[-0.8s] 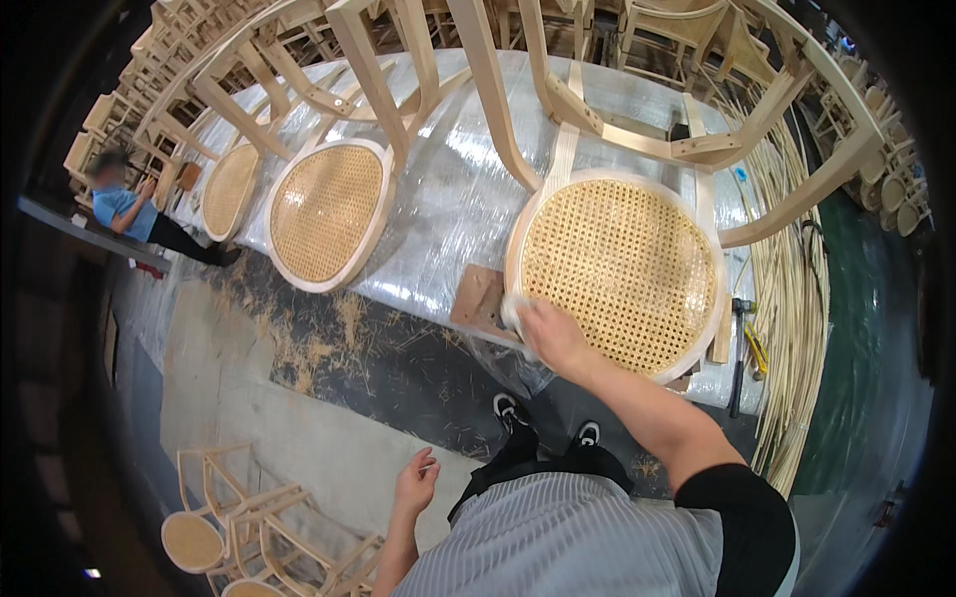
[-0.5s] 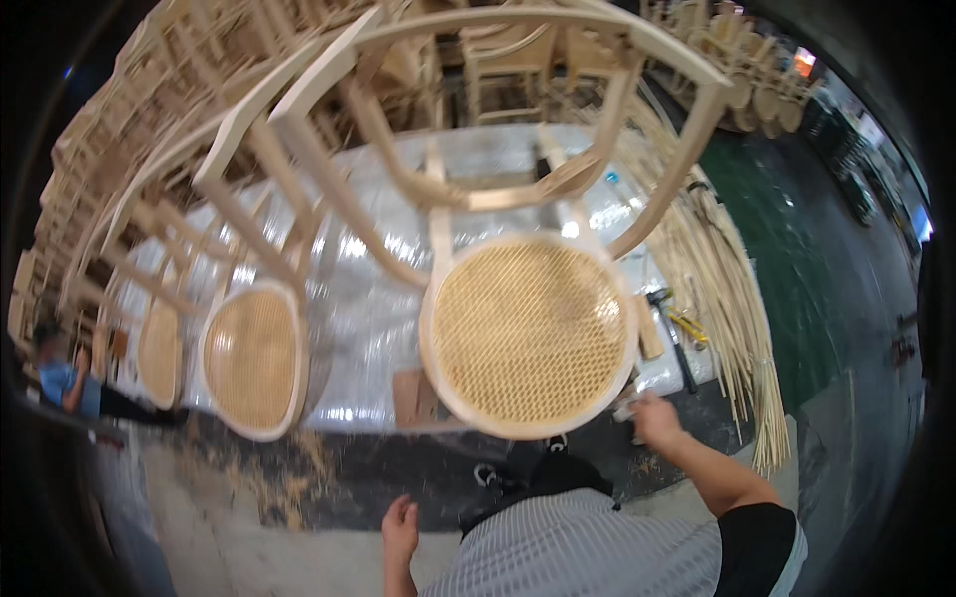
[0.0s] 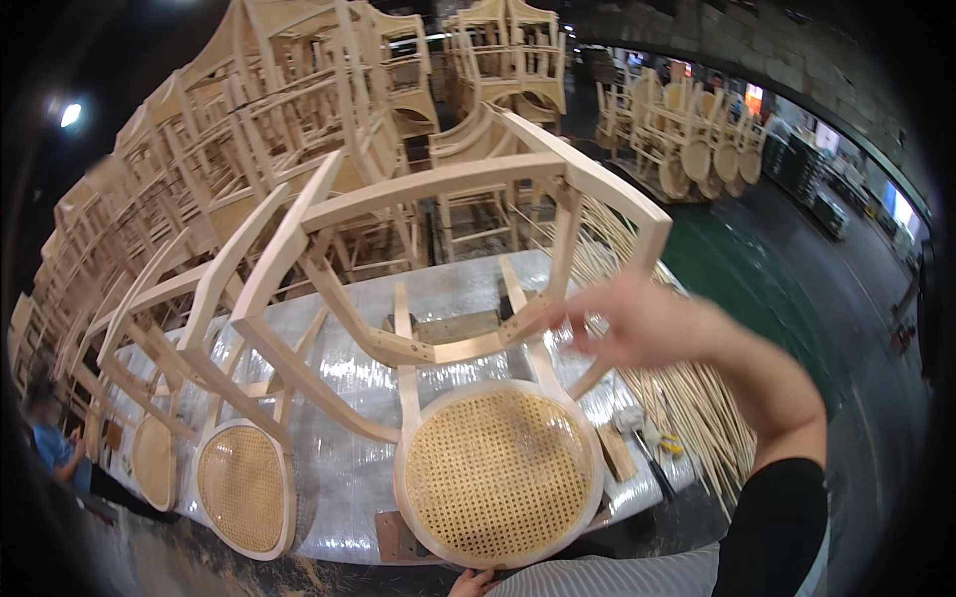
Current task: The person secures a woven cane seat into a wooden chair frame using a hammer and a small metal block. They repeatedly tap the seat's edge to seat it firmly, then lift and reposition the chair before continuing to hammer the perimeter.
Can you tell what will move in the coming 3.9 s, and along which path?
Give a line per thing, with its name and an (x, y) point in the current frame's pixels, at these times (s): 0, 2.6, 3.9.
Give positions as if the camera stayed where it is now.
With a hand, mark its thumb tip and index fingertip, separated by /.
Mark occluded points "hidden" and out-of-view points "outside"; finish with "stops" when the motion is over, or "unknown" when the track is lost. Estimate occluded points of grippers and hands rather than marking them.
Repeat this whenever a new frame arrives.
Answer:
wooden armchair frame with round cane back: (471, 358) (874, 295) (800, 299)

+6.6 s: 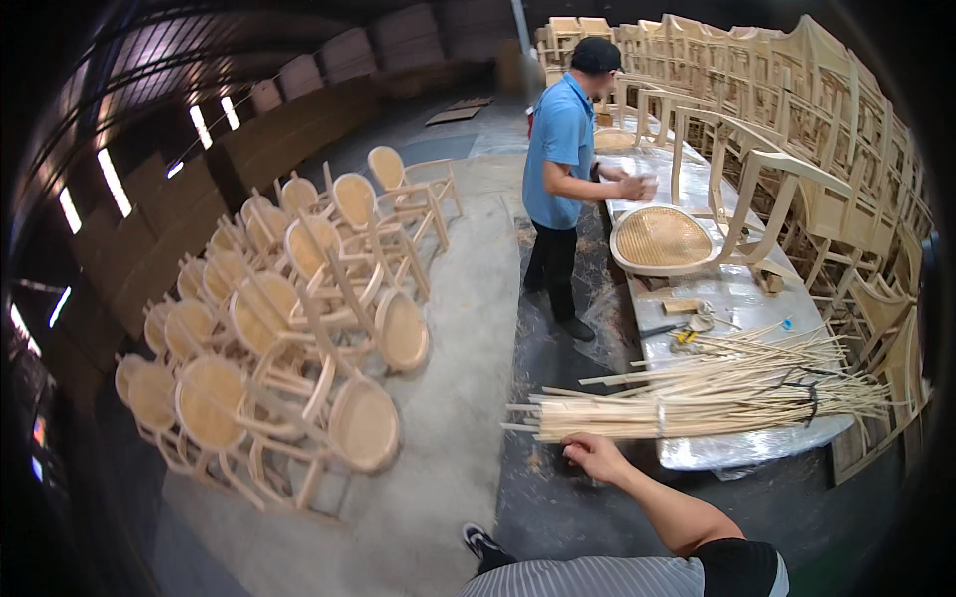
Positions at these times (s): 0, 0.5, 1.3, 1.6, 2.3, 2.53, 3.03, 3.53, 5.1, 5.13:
long thin rattan strip: hidden hidden hidden (648, 445) (543, 461) (496, 481) (474, 390) (506, 276) (558, 259) (562, 264)
left hand: outside (368, 362)/(369, 362) (494, 250)/(494, 252) (575, 247)/(578, 251) (596, 396)/(609, 414) (583, 434)/(583, 454) (429, 354)/(420, 360) (522, 274)/(526, 278) (546, 258)/(551, 262) (551, 259)/(557, 263)
right hand: (566, 452)/(563, 444) (497, 359)/(497, 358) (607, 395)/(610, 398) (605, 456)/(604, 464) (456, 448)/(455, 446) (318, 392)/(318, 385) (278, 345)/(282, 349) (323, 305)/(319, 301) (579, 258)/(575, 260) (594, 266)/(592, 270)

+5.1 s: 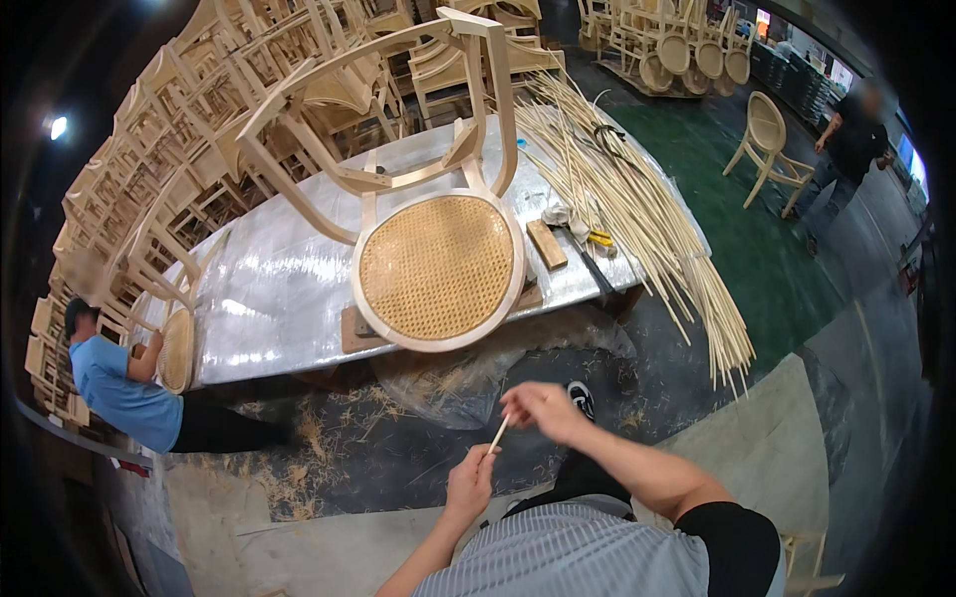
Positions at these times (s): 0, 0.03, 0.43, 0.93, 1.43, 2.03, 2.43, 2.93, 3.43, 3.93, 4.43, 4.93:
crumpled whitish rag: (562, 216) (562, 216) (562, 227) (602, 181) stops
long thin rattan strip: (496, 439) (496, 431) (549, 324) (556, 280) (563, 313) (564, 321) (562, 312) (563, 313) (563, 314) (543, 367) (547, 374) (547, 377)
yellow utility knife: (599, 239) (599, 239) (591, 241) (583, 244) (605, 296) stops
small rectangular wooden block: (545, 245) (545, 245) (545, 245) (545, 245) (560, 257) stops
left hand: (488, 460)/(490, 451) (490, 451)/(492, 441) (547, 335)/(548, 324) (567, 269)/(538, 274) (573, 300)/(559, 298) (563, 322)/(562, 320) (560, 318)/(560, 313) (561, 317)/(561, 313) (561, 317)/(561, 312) (563, 316)/(562, 313) stops
right hand: (508, 399)/(504, 407) (522, 372)/(518, 377) (568, 234)/(568, 215) (592, 247)/(589, 232) (600, 291)/(598, 288) (608, 305)/(609, 302) (602, 305)/(605, 302) (603, 306)/(606, 301) (602, 307)/(605, 302) (603, 309)/(609, 304) (606, 302)/(612, 297) (603, 302)/(609, 295)

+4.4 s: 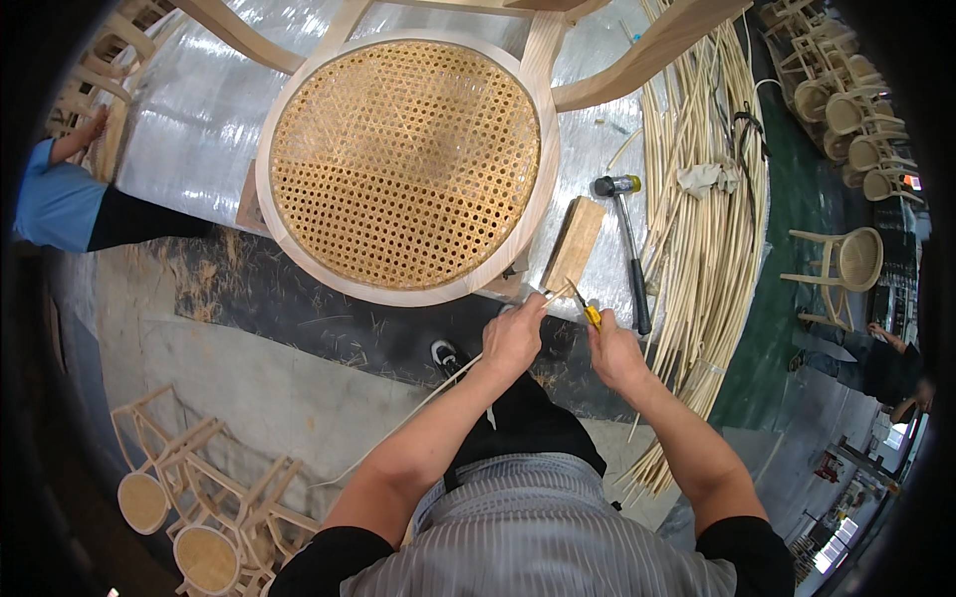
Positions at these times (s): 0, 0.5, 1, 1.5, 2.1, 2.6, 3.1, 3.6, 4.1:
long thin rattan strip: (463, 370) (459, 378) (459, 380) (467, 385) (470, 394) (550, 309) stops

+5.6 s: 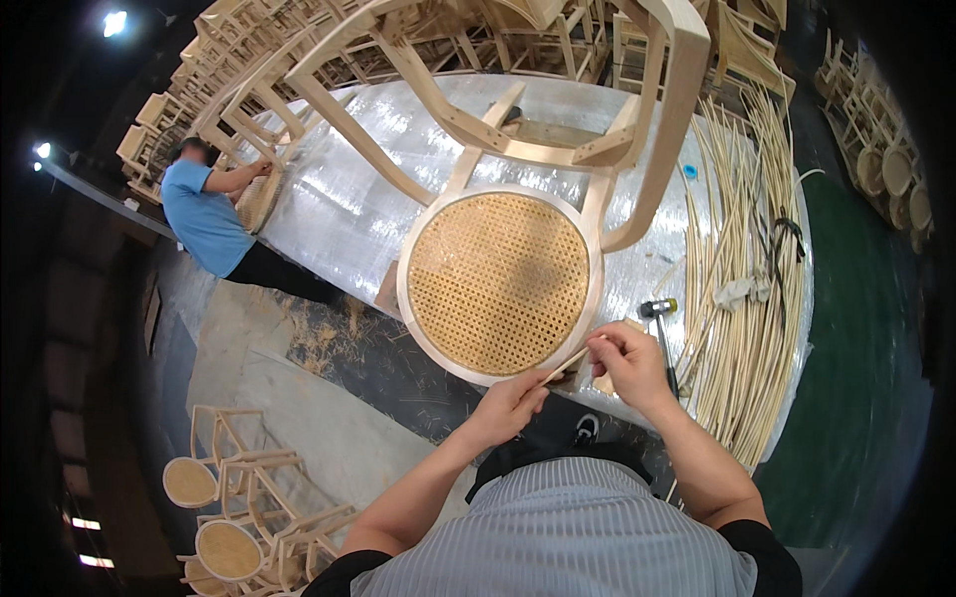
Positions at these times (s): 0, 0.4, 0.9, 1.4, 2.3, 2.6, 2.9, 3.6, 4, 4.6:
long thin rattan strip: (562, 369) (490, 297) (454, 218) (458, 197) (497, 189) (494, 193) (380, 224) (382, 223) (384, 224) (390, 226)
black and yellow mallet: (662, 340) (662, 340) (662, 340) (671, 341) (661, 395) (618, 373) (598, 332) (580, 274) (578, 267) (550, 248)
left hand: (544, 388)/(554, 378) (466, 312)/(471, 304) (429, 244)/(445, 223) (431, 219)/(452, 194) (464, 201)/(496, 185) (472, 204)/(497, 193) (468, 207)/(496, 195) (462, 207)/(488, 200) (466, 207)/(489, 198) (468, 212)/(493, 194)
right hand: (588, 343)/(583, 345) (541, 294)/(544, 296) (578, 292)/(586, 280) (660, 367)/(670, 363) (640, 399)/(634, 403) (594, 377)/(589, 384) (577, 341)/(575, 346) (565, 283)/(563, 291) (564, 278)/(561, 285) (531, 262)/(538, 254)

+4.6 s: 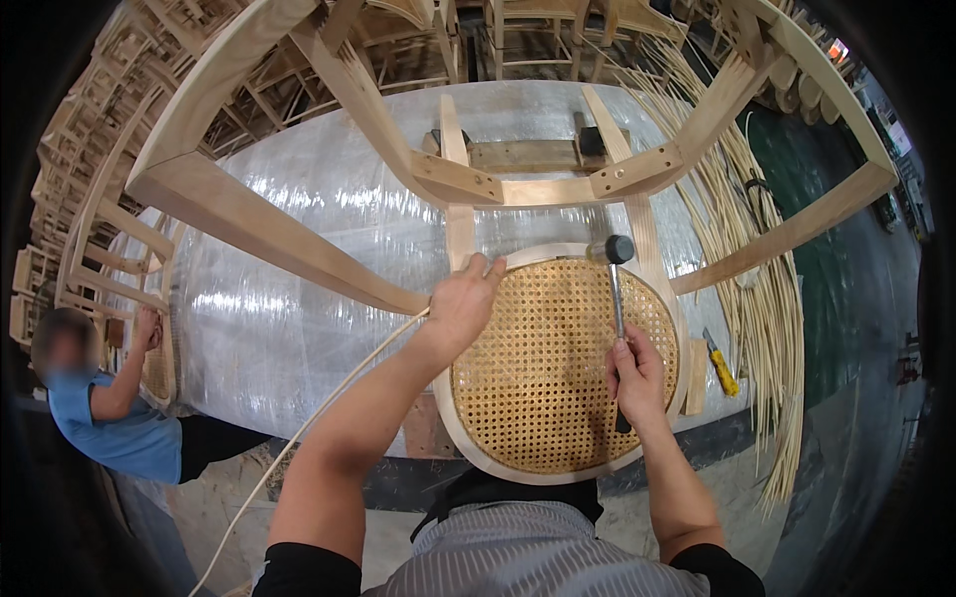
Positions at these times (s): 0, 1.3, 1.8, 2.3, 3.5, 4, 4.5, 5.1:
long thin rattan strip: (376, 352) (382, 347) (395, 346) (405, 342) (478, 292) (477, 293) (463, 317) (456, 330)
black and yellow mallet: (618, 310) (589, 292) (572, 294) (581, 292) (550, 300) (532, 308) (522, 316) (516, 328)
left hand: (476, 292)/(500, 257) (480, 293)/(499, 258) (484, 298)/(500, 259) (487, 298)/(502, 258) (465, 324)/(475, 287) (464, 327)/(473, 286) (452, 358)/(455, 315) (450, 376)/(447, 328)
right hand: (616, 339)/(609, 323) (593, 320)/(591, 298) (581, 322)/(581, 303) (586, 328)/(586, 307) (560, 332)/(559, 305) (547, 338)/(545, 310) (539, 344)/(536, 312) (534, 350)/(528, 322)

